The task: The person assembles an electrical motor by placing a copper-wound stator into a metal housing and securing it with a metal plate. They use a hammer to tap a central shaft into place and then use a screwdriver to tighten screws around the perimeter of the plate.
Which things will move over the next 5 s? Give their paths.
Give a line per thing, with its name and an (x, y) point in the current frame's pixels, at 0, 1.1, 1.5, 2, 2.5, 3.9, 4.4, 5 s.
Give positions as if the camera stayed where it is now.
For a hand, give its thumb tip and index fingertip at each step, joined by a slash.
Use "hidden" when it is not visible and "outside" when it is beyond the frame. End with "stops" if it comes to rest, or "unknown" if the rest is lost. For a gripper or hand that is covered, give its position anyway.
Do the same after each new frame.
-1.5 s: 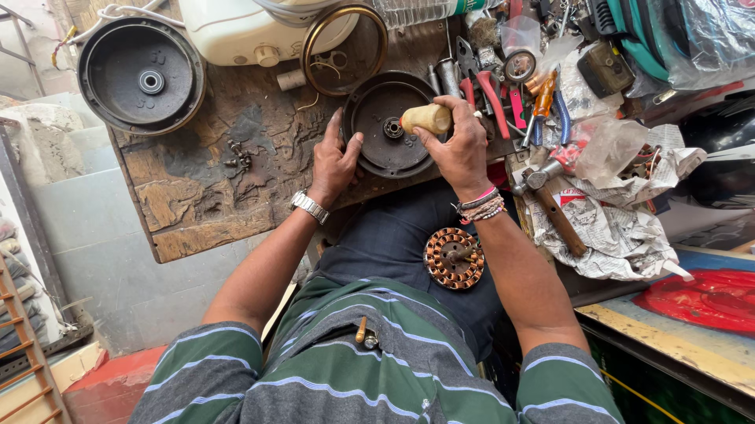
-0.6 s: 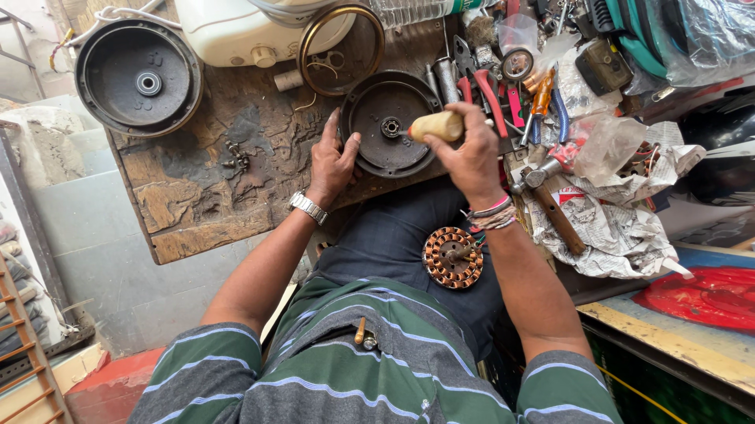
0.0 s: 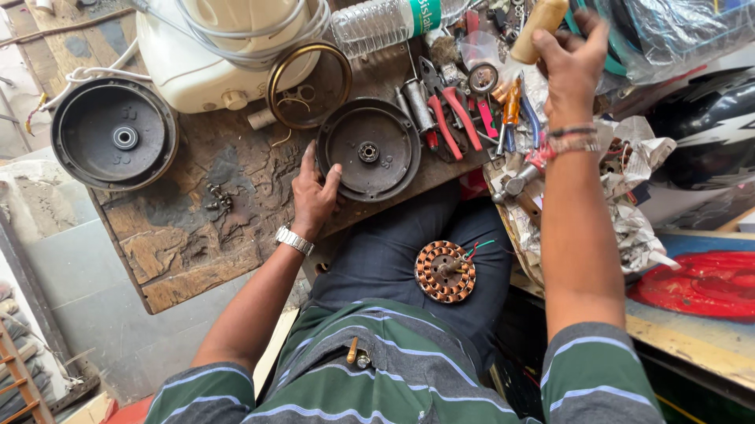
small yellowish oil bottle with red cap: (540, 26) (505, 33) stops
dark round motor housing: (368, 151) (366, 153) (268, 214) (195, 274) (212, 273) stops
copper-wound stator with shaft: (445, 271) (445, 271) (445, 271) (445, 271) (453, 276) (427, 223) (443, 219) (445, 225)
round cream cover plate with dark inside: (116, 134) (116, 134) (116, 134) (116, 134) (116, 134) (116, 134) (116, 134) (137, 145)
left hand: (338, 167)/(315, 140) (330, 166)/(319, 148) (222, 216)/(220, 193) (136, 256)/(123, 255) (468, 272)/(467, 251) (371, 149)/(375, 149) (200, 136)/(223, 146) (157, 170)/(155, 168)
right hand: (539, 38)/(570, 23) (520, 236)/(539, 225) (515, 247)/(533, 236) (498, 243)/(513, 229) (495, 244)/(508, 233) (471, 225)/(431, 192) (470, 234)/(451, 194) (467, 241)/(465, 194)

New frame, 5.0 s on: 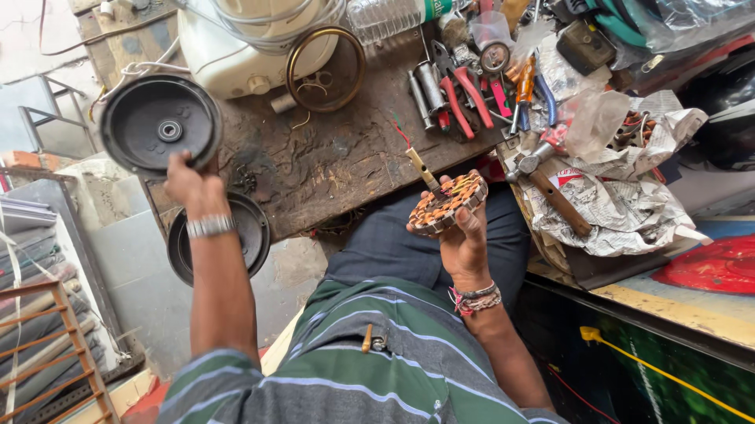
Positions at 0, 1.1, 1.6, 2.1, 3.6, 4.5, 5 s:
round cream cover plate with dark inside: (162, 126) (384, 128) (387, 137) (381, 134) (433, 172) (437, 189) (387, 191)
left hand: (181, 152)/(180, 150) (354, 158)/(349, 128) (359, 165)/(354, 139) (356, 162)/(349, 139) (400, 200)/(404, 167) (369, 175)/(408, 187) (358, 192)/(367, 173)
right hand: (464, 213)/(468, 171) (419, 229)/(492, 162) (416, 228)/(490, 162) (409, 229)/(488, 164) (427, 204)/(476, 151) (442, 219)/(450, 169) (426, 192)/(423, 169)

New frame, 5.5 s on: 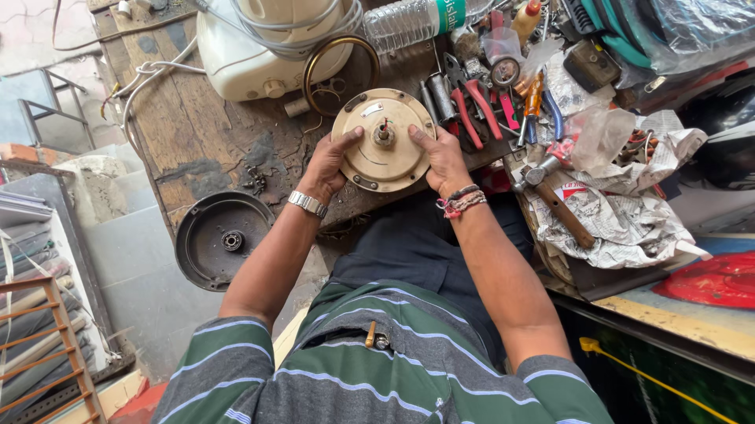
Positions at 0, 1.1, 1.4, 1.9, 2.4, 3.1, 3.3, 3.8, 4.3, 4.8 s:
short steel pipe: (441, 98) (441, 98) (441, 98) (441, 98) (441, 98) (460, 83) (440, 109) (389, 129) (390, 120) (392, 116)
wooden-handled hammer: (559, 208) (559, 208) (559, 208) (559, 208) (559, 208) (559, 208) (559, 208) (559, 208) (550, 197) (540, 173)
left hand: (358, 130)/(362, 124) (395, 154)/(370, 113) (401, 158)/(379, 114) (399, 153)/(374, 117) (398, 162)/(372, 118) (386, 161)/(359, 120) (387, 162)/(359, 120) (387, 162)/(360, 120) (401, 132)/(397, 112) (401, 134)/(394, 119)
right hand: (411, 128)/(410, 119) (412, 142)/(428, 123) (412, 144)/(426, 122) (417, 144)/(431, 122) (434, 126)/(449, 107) (471, 92)/(479, 65) (451, 118)/(457, 88) (394, 137)/(380, 104) (547, 220)/(562, 194) (534, 195)/(553, 159)

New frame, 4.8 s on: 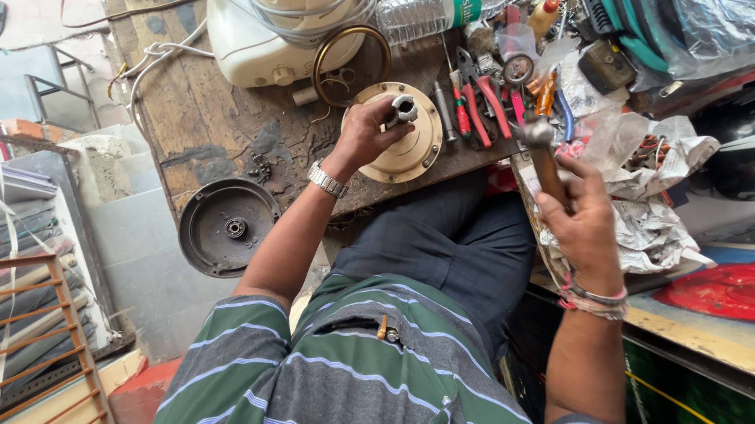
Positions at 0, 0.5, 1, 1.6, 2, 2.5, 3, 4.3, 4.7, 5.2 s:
wooden-handled hammer: (549, 174) (559, 131) (517, 103) (638, 79) (703, 59) (642, 40) (456, 119) (465, 136) (450, 140) (448, 143)
right hand: (540, 196)/(562, 161) (507, 180)/(562, 131) (506, 159)/(545, 109) (512, 137)/(587, 80) (498, 130)/(540, 71) (559, 122)/(640, 76) (450, 157)/(468, 107) (469, 178)/(475, 126) (447, 181)/(455, 127) (445, 184)/(448, 138)

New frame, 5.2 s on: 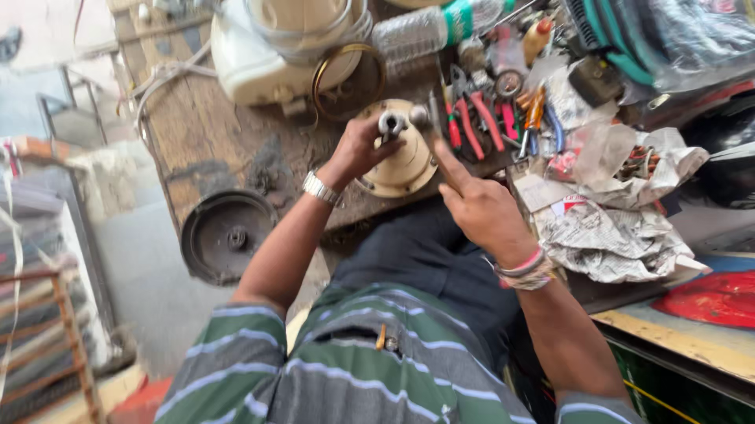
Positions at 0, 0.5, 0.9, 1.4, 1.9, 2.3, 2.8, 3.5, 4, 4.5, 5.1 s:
short steel pipe: (390, 126) (390, 124) (315, 80) (322, 142) (326, 182) stops
wooden-handled hammer: (444, 153) (472, 209) stops
left hand: (403, 146)/(401, 128) (403, 141)/(397, 127) (346, 92)/(335, 83) (330, 121)/(319, 118) (409, 86)/(402, 85) (438, 71)/(424, 78) outside (379, 104)/(387, 85) (398, 143)/(399, 124) (404, 150)/(391, 130) (416, 165)/(382, 120)
right hand: (442, 193)/(444, 148) (468, 230)/(479, 213) (460, 227)/(474, 200) (492, 252)/(515, 236) (500, 248)/(510, 236) (500, 247)/(507, 235) (499, 245)/(505, 234) (496, 241)/(501, 230) stops

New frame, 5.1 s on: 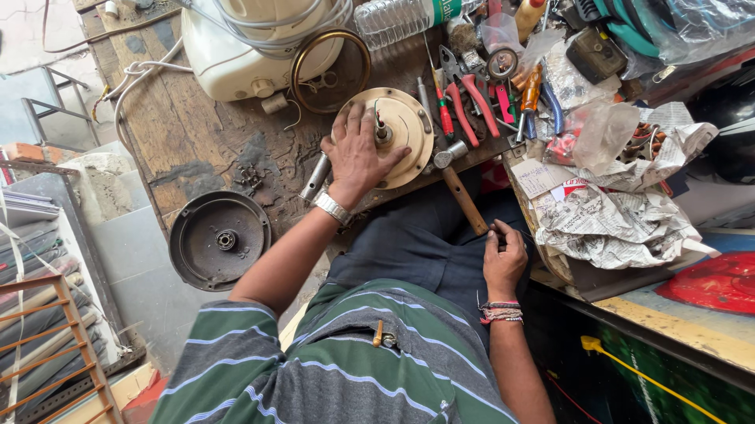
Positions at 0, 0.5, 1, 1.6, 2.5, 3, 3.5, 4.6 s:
short steel pipe: (316, 177) (318, 175) (319, 173) (289, 117) (375, 90) (381, 116) stops
wooden-handled hammer: (464, 197) (464, 197) (464, 197) (464, 197) (464, 197) (450, 194) (490, 201) (425, 133)
left hand: (407, 154)/(370, 109) (386, 165)/(378, 95) (323, 183)/(306, 148) (312, 131)/(297, 112) (386, 100)/(375, 75) (392, 134)/(384, 108) (392, 132)/(386, 114) (392, 139)/(387, 115)
right hand: (492, 231)/(496, 220) (492, 231)/(496, 221) (490, 231)/(494, 221) (489, 230)/(493, 220) (492, 231)/(495, 221) (453, 220)/(472, 194) (486, 215)/(497, 197) (427, 159)/(432, 114)

